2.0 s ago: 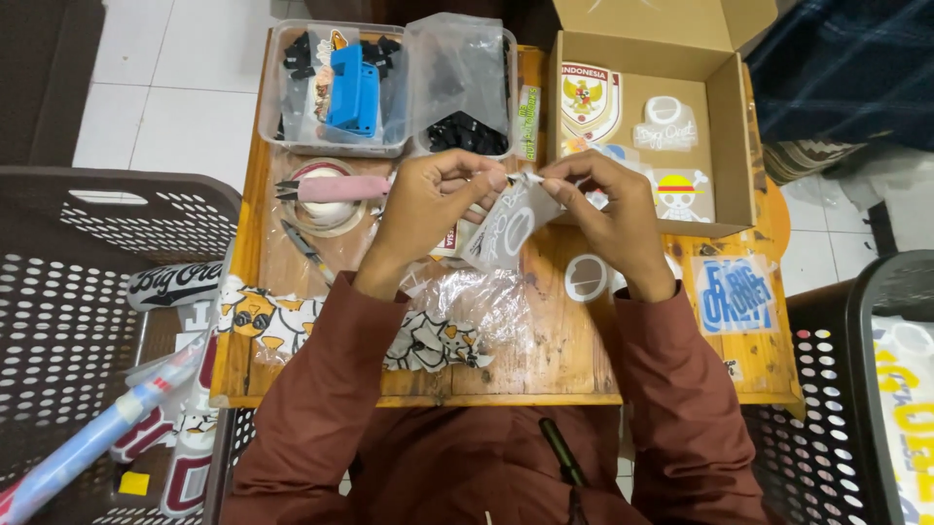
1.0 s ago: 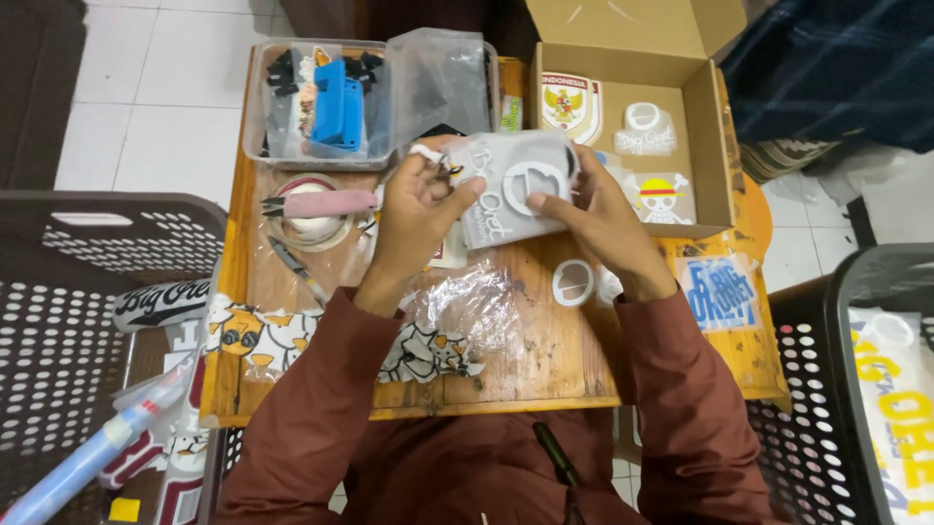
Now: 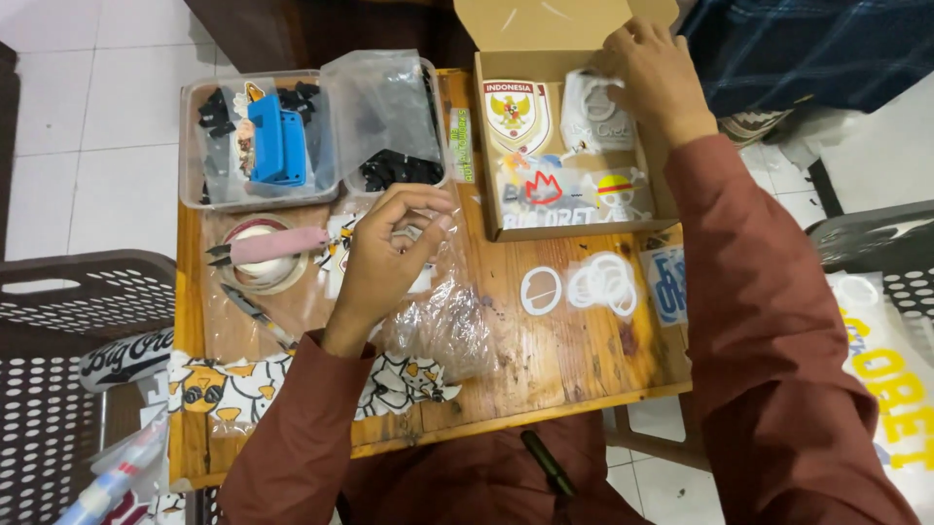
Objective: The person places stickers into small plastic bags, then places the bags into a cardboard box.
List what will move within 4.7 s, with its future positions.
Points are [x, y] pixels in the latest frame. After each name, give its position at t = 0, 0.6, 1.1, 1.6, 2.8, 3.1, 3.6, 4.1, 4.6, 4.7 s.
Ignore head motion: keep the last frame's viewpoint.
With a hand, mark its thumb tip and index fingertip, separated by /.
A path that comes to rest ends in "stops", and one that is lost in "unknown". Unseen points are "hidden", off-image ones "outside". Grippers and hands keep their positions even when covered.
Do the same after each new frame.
large translucent Big Oret sticker bundle: [598, 114] [587, 117] [599, 91] [598, 97] [583, 128] stops
small translucent Big Oret sticker stack: [593, 127] [593, 127] [593, 127] [609, 131] [394, 164] [323, 144] [301, 141] [289, 138] stops
Indonesia emblem sticker bundle: [344, 260] [344, 260] [344, 260] [344, 260] [344, 260] [357, 277] [348, 293] [374, 279] [392, 271] [395, 268]
left hand: [441, 222]/[450, 210] [510, 213]/[516, 205] [584, 175]/[560, 174] [598, 146]/[592, 143] [395, 202]/[375, 182] [332, 186]/[316, 158] [311, 182]/[297, 159] [301, 177]/[287, 151] [300, 177]/[285, 145] [298, 178]/[285, 141]
right hand: [614, 89]/[608, 43] [618, 136]/[612, 125] [641, 94]/[635, 87] [642, 108]/[632, 96] [506, 208]/[501, 198] [402, 278]/[394, 238] [378, 268]/[377, 254] [401, 246]/[399, 238] [427, 255]/[414, 237] [431, 256]/[428, 247]

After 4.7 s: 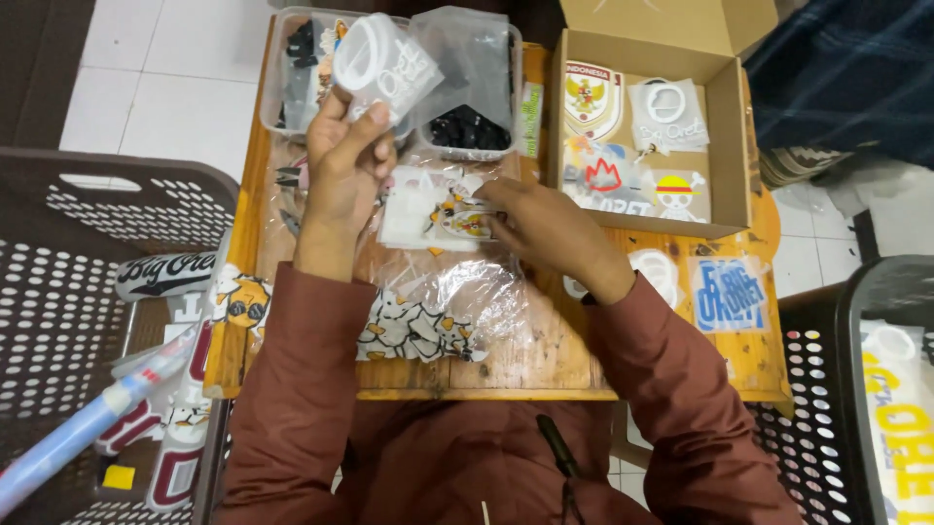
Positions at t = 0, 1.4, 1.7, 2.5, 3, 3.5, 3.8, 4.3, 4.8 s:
small translucent Big Oret sticker stack: [385, 70] [394, 86] [397, 86] [395, 84] [399, 87] [379, 78] [346, 69] [347, 68] [341, 59]
Indonesia emblem sticker bundle: [467, 219] [588, 94] [591, 94] [622, 87] [592, 96] stops
white lettering sticker bundle: [414, 210] [414, 210] [414, 210] [414, 210] [414, 210] [414, 210] [393, 223] [405, 228] [462, 185]
left hand: [387, 114]/[376, 78] [393, 125]/[383, 95] [396, 127]/[386, 95] [397, 128]/[389, 94] [400, 129]/[391, 97] [378, 107]/[370, 100] [350, 100]/[344, 97] [354, 113]/[348, 80] [346, 106]/[343, 67]
right hand: [490, 220]/[488, 211] [597, 98]/[620, 90] [601, 83]/[614, 90] [635, 79]/[636, 74] [601, 86]/[598, 61] [499, 130]/[495, 119] [426, 246]/[422, 198] [424, 221]/[425, 193] [486, 182]/[482, 169]

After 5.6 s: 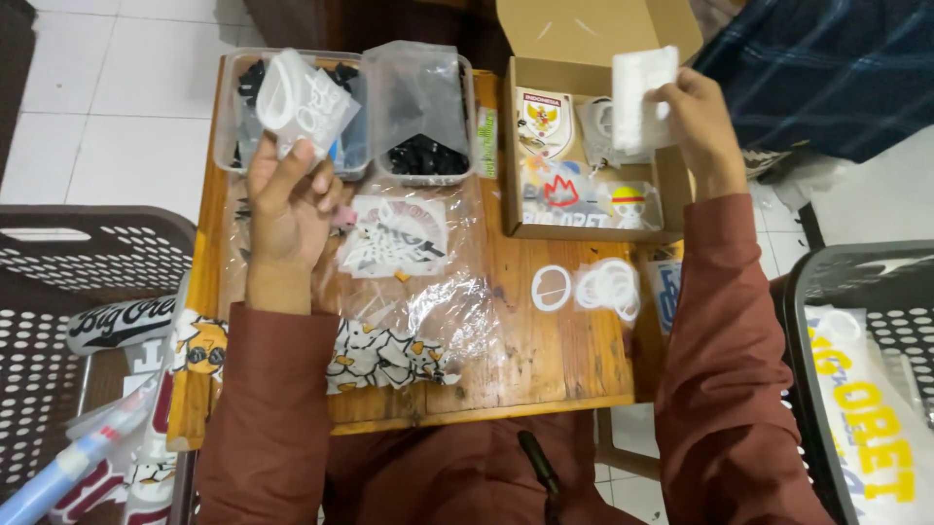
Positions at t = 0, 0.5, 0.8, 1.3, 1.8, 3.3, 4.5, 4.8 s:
white lettering sticker bundle: [642, 99] [603, 128] [620, 113] [648, 89] [634, 105] [613, 143] stops
black-and-white Oret sticker bundle: [394, 238] [394, 238] [394, 238] [394, 238] [394, 238] [371, 244] [441, 245] [435, 235]
left hand: [310, 150]/[301, 100] [311, 147]/[303, 106] [308, 147]/[301, 104] [312, 148]/[302, 103] [317, 149]/[301, 135] [315, 154]/[305, 121] [320, 154]/[314, 122] [322, 155]/[316, 124]
right hand: [654, 98]/[648, 90] [612, 122]/[603, 116] [631, 106]/[623, 96] [660, 85]/[662, 87] [647, 79]/[644, 93] [376, 274]/[373, 219] [428, 256]/[433, 244] [445, 245]/[436, 229]

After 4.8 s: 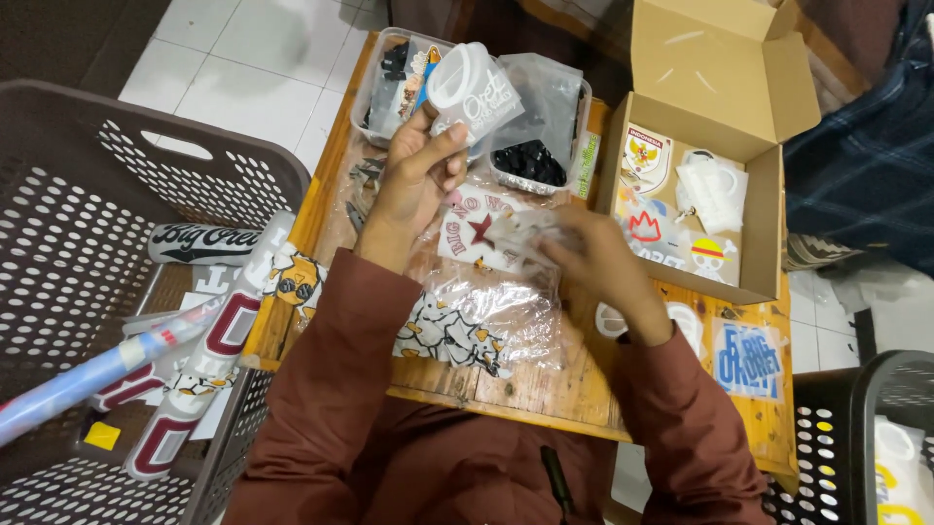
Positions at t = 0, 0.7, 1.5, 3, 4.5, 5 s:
small translucent Big Oret sticker stack: [473, 90] [532, 318] stops
white lettering sticker bundle: [712, 193] [712, 193] [712, 193] [758, 141] [618, 137] [548, 174]
black-and-white Oret sticker bundle: [525, 235] [608, 203] [565, 198] [559, 187] [561, 191] [536, 127]
left hand: [464, 134]/[462, 106] [513, 315]/[523, 290] [539, 195]/[539, 180] [543, 193]/[522, 210] [541, 189]/[532, 171] [511, 163]/[507, 136]
right hand: [537, 246]/[532, 229] [621, 201]/[633, 189] [577, 212]/[584, 180] [757, 166]/[758, 153] [635, 155]/[652, 149] [575, 200]/[575, 184]

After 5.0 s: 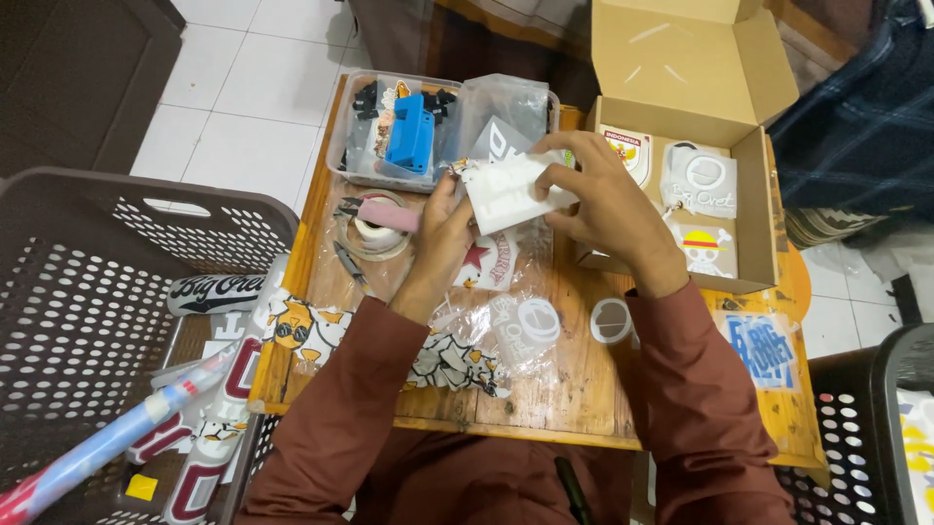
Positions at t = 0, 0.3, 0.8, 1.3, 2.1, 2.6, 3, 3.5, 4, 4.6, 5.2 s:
white lettering sticker bundle: [515, 193] [519, 182] [560, 173] [569, 176] [547, 212] [600, 165] [568, 196] [554, 204] [548, 206] [534, 193] [566, 194]
black-and-white Oret sticker bundle: [501, 147] [494, 147] [502, 172] [505, 182] [516, 174] [518, 192] [496, 192] [507, 191] [515, 176] [511, 159] [517, 208]
left hand: [482, 185]/[477, 159] [476, 189]/[474, 167] [485, 190]/[485, 178] [487, 191]/[483, 174] [498, 201]/[507, 189] [483, 187]/[494, 185] [481, 189]/[489, 178] [494, 199]/[506, 187] [513, 212]/[509, 185] [496, 201]/[491, 177] [506, 200]/[505, 185]
right hand: [549, 213]/[545, 198] [563, 190]/[554, 181] [596, 171]/[581, 157] [595, 177]/[600, 139] [556, 193]/[549, 166] [617, 156]/[625, 154] [591, 189]/[598, 194] [573, 198]/[579, 203] [578, 190]/[558, 193] [601, 161]/[573, 154] [603, 199]/[597, 179]

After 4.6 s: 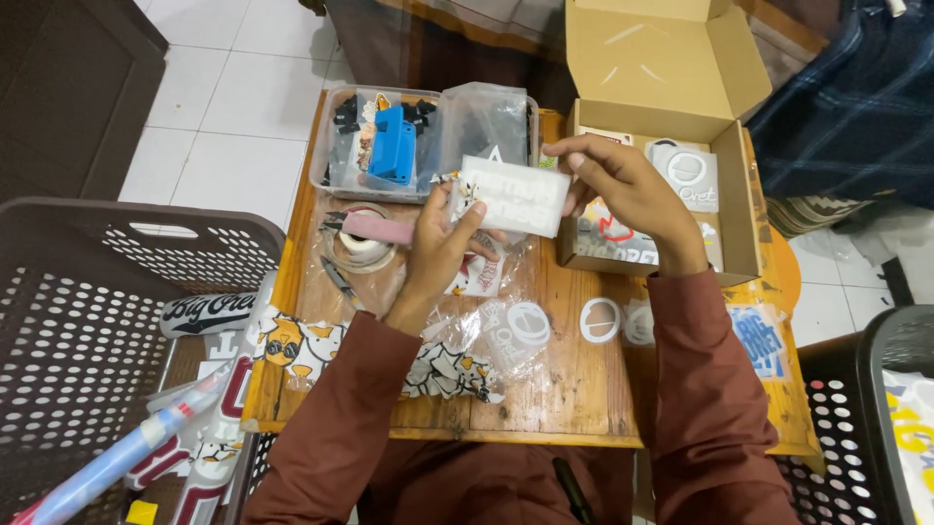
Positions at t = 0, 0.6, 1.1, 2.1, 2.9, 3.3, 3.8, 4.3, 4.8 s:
white lettering sticker bundle: [512, 195] [546, 195] [554, 202] [573, 227] [552, 250] [568, 232] [526, 187] [500, 191] [607, 142]
black-and-white Oret sticker bundle: [489, 163] [498, 211] [497, 220] [516, 201] [503, 191] [500, 186] [486, 167] [511, 158] [600, 121]
left hand: [476, 206]/[470, 182] [486, 204]/[485, 189] [502, 220]/[490, 192] [493, 219]/[482, 193] [491, 215]/[476, 188] [477, 206]/[477, 186] [468, 200]/[484, 177] [479, 212]/[472, 181] [511, 223]/[508, 189]
right hand: [576, 161]/[549, 155] [583, 198]/[576, 179] [591, 197]/[580, 181] [607, 201]/[598, 194] [568, 228]/[559, 222] [598, 209]/[585, 199] [565, 185]/[564, 168] [525, 201]/[533, 146] [637, 162]/[630, 130]

